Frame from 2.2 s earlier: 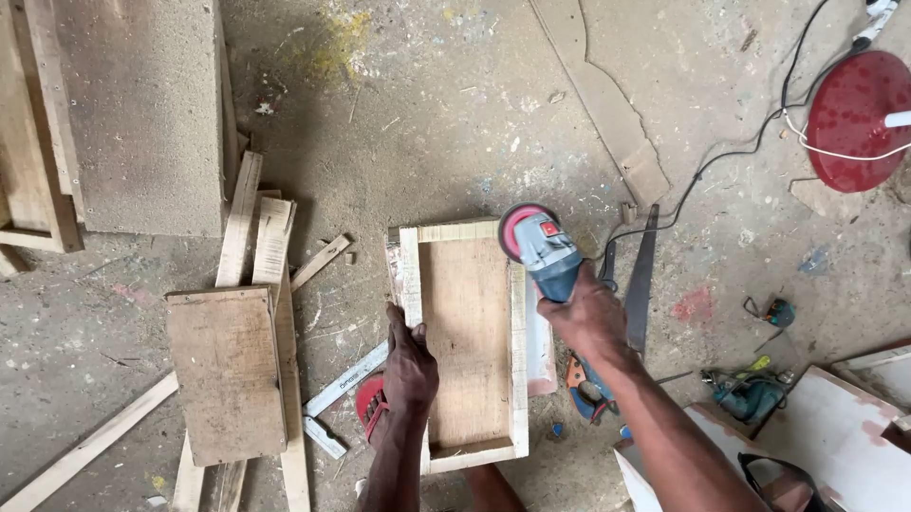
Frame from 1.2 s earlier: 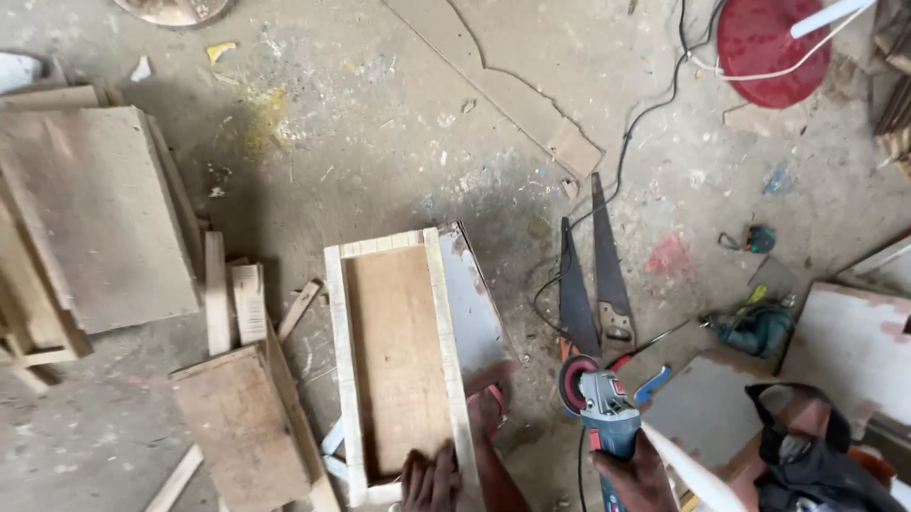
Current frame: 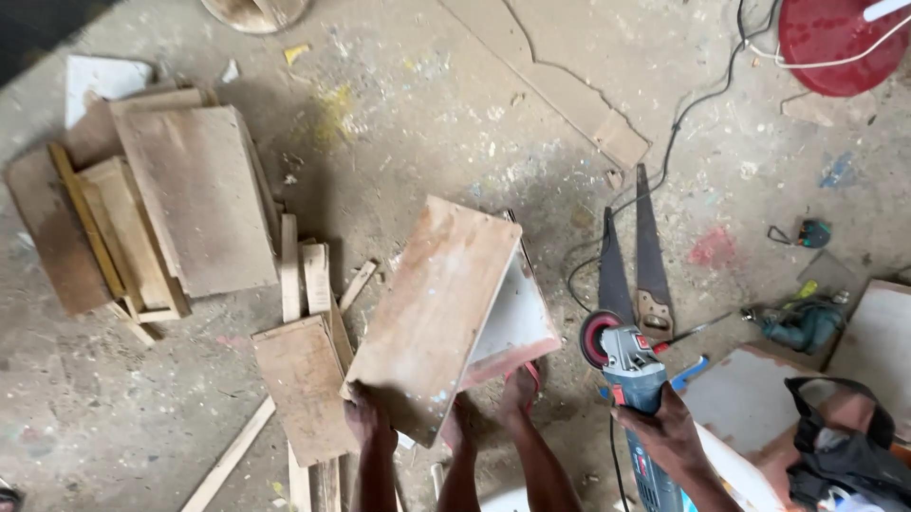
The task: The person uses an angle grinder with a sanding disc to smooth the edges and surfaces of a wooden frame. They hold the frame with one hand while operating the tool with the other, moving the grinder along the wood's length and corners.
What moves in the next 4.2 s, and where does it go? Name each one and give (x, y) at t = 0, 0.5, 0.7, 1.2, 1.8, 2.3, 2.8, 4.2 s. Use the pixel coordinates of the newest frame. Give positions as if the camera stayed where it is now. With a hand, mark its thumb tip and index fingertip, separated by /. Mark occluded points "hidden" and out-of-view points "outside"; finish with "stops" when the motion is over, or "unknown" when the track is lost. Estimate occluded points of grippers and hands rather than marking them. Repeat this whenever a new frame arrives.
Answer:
blue and silver angle grinder: (636, 384) (638, 387) (646, 386) (668, 371) (682, 311) (519, 345) (518, 352) (571, 228)
small wooden frame with plywood backing: (433, 316) (435, 300) (446, 298) (400, 318) (434, 287) (418, 293) (411, 298) (431, 284)
left hand: (351, 383)/(364, 386) (385, 377)/(398, 365) (394, 361)/(417, 352) (323, 394)/(308, 373) (419, 355)/(379, 343) (447, 311)/(442, 322) (441, 310)/(434, 310) (425, 352)/(397, 309)
right hand: (617, 409)/(630, 388) (618, 409)/(632, 388) (627, 410)/(639, 387) (650, 403)/(663, 373) (657, 372)/(675, 299) (539, 418)/(563, 334) (540, 431)/(546, 325) (576, 308)/(592, 233)

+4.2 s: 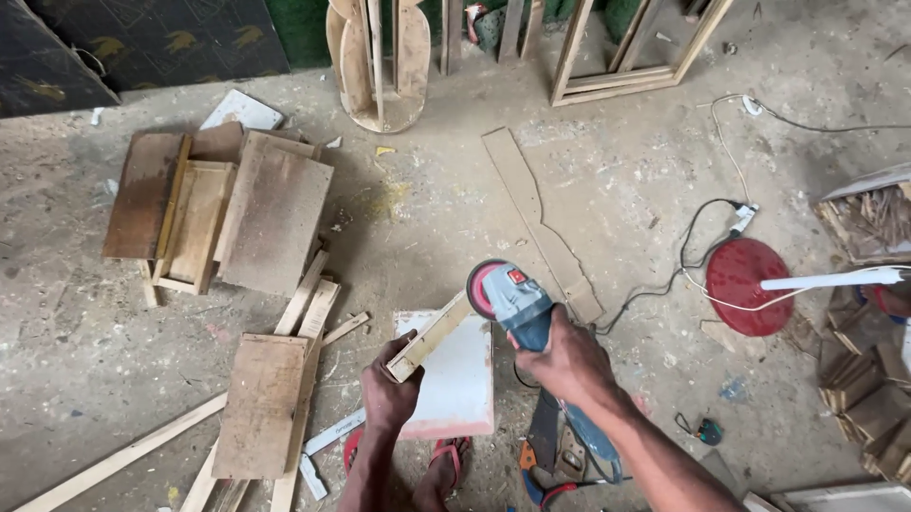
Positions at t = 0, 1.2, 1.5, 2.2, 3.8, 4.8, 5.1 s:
blue and silver angle grinder: (532, 321) (528, 299) (513, 321) (456, 396) (595, 432) (498, 370) (484, 374)
small wooden frame with plywood backing: (438, 330) (420, 345) (418, 355) (444, 329) (430, 390) (440, 343) (461, 303)
left hand: (417, 371)/(411, 337) (397, 389)/(391, 351) (400, 390)/(392, 354) (426, 390)/(408, 368) (419, 364)/(415, 348) (451, 362)/(424, 340) (442, 353)/(432, 345)
right hand: (522, 363)/(542, 329) (519, 337)/(546, 313) (502, 357)/(529, 327) (464, 433)/(479, 382) (582, 464)/(595, 419) (505, 407)/(519, 363) (492, 410)/(504, 363)

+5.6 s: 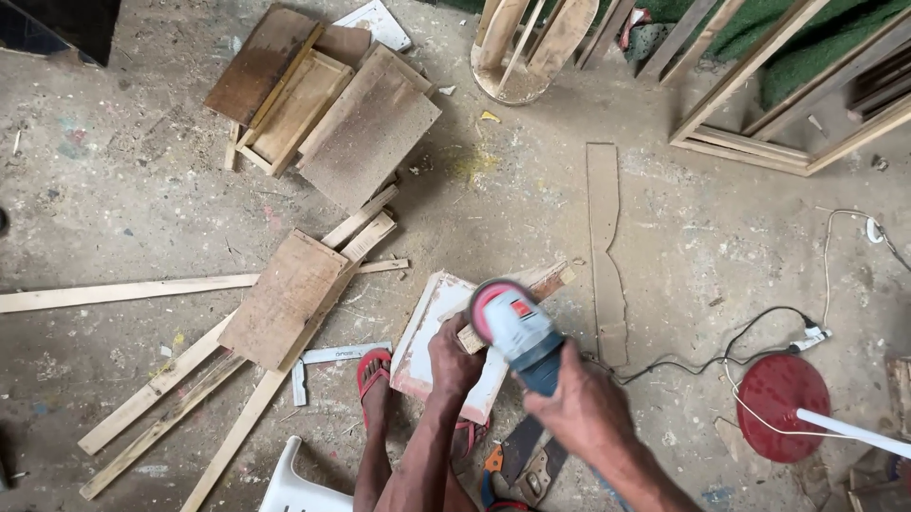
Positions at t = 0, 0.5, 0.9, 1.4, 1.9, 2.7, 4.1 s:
blue and silver angle grinder: (535, 356) (599, 318) (617, 309) (587, 331) (610, 312) (565, 352) (571, 336)
small wooden frame with plywood backing: (532, 290) (503, 309) (501, 310) (489, 314) (499, 312) (489, 320) (483, 322)
right hand: (531, 394)/(558, 349) (590, 349)/(615, 334) (595, 346)/(629, 335) (573, 369)/(603, 341) (597, 346)/(626, 319) (549, 389)/(584, 353) (561, 378)/(590, 331)

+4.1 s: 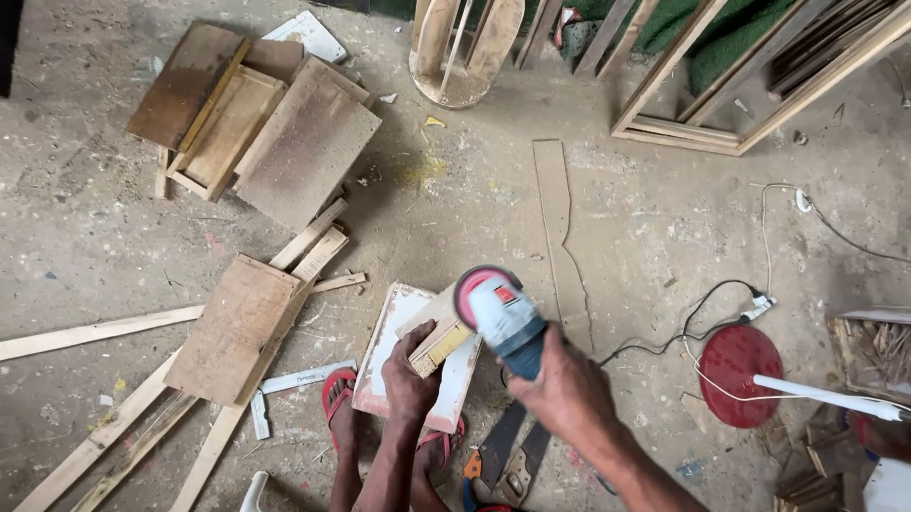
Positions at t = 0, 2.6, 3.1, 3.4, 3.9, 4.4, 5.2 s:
blue and silver angle grinder: (520, 338) hidden hidden hidden (423, 425) (372, 421) (347, 421)
small wooden frame with plywood backing: (444, 330) (231, 334) stops
large dusty framed plywood panel: (309, 155) (326, 148) (294, 162) (332, 241) (352, 394) (401, 366) (389, 359)
left hand: (443, 358)/(427, 325) (285, 175)/(262, 201) (278, 197)/(267, 190) (280, 293)/(272, 275) (311, 414)/(296, 403) (323, 396)/(317, 373) (310, 385)/(314, 369)

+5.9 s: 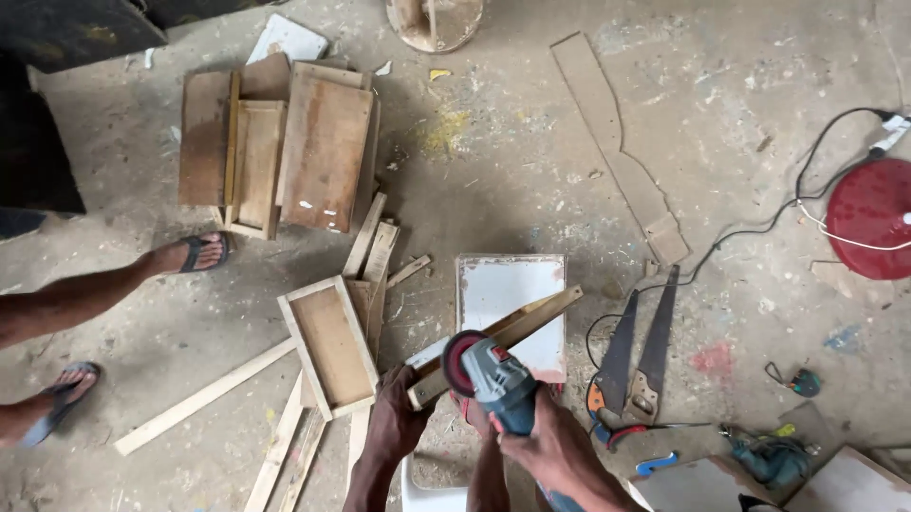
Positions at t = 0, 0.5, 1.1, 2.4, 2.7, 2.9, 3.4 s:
blue and silver angle grinder: (512, 400) (546, 369) (538, 380) (609, 295) (577, 313) (562, 334) (492, 400)
large dusty framed plywood panel: (501, 336) (484, 343) (477, 361) (481, 358) (481, 357) (481, 356) (501, 339)
left hand: (432, 402)/(422, 390) (438, 398)/(424, 396) (432, 415)/(420, 414) (456, 445)/(454, 458) unknown
right hand: (502, 440)/(521, 405) (530, 405)/(554, 378) (526, 415)/(543, 375) (585, 312)/(607, 302) (565, 338)/(585, 325) (551, 364)/(568, 343) (486, 443)/(501, 402)

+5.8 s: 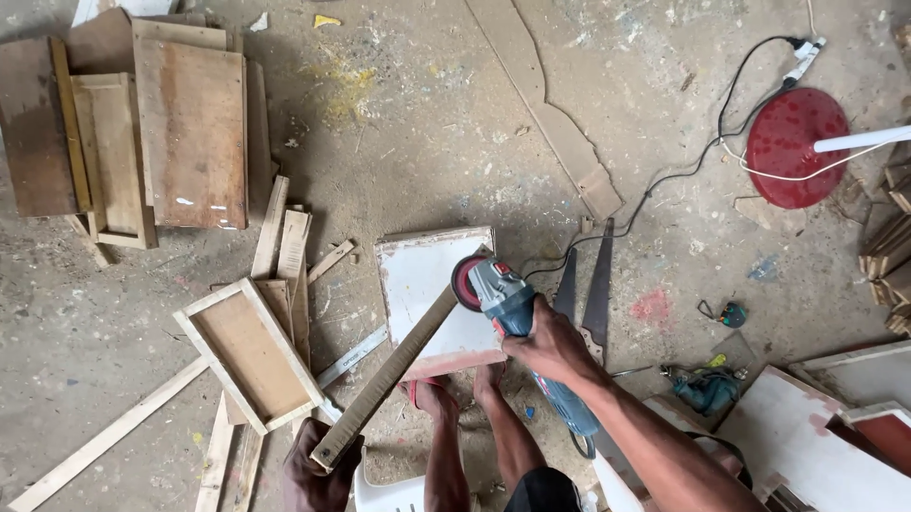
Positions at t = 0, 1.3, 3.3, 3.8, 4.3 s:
blue and silver angle grinder: (514, 309) (451, 400) (510, 304) (508, 318) (436, 447)
large dusty framed plywood panel: (403, 356) (423, 343) hidden (410, 364) (432, 344)
right hand: (505, 347)/(521, 312) (447, 444)/(453, 396) (501, 332)/(510, 304) (495, 356)/(511, 319) (455, 482)/(454, 411)

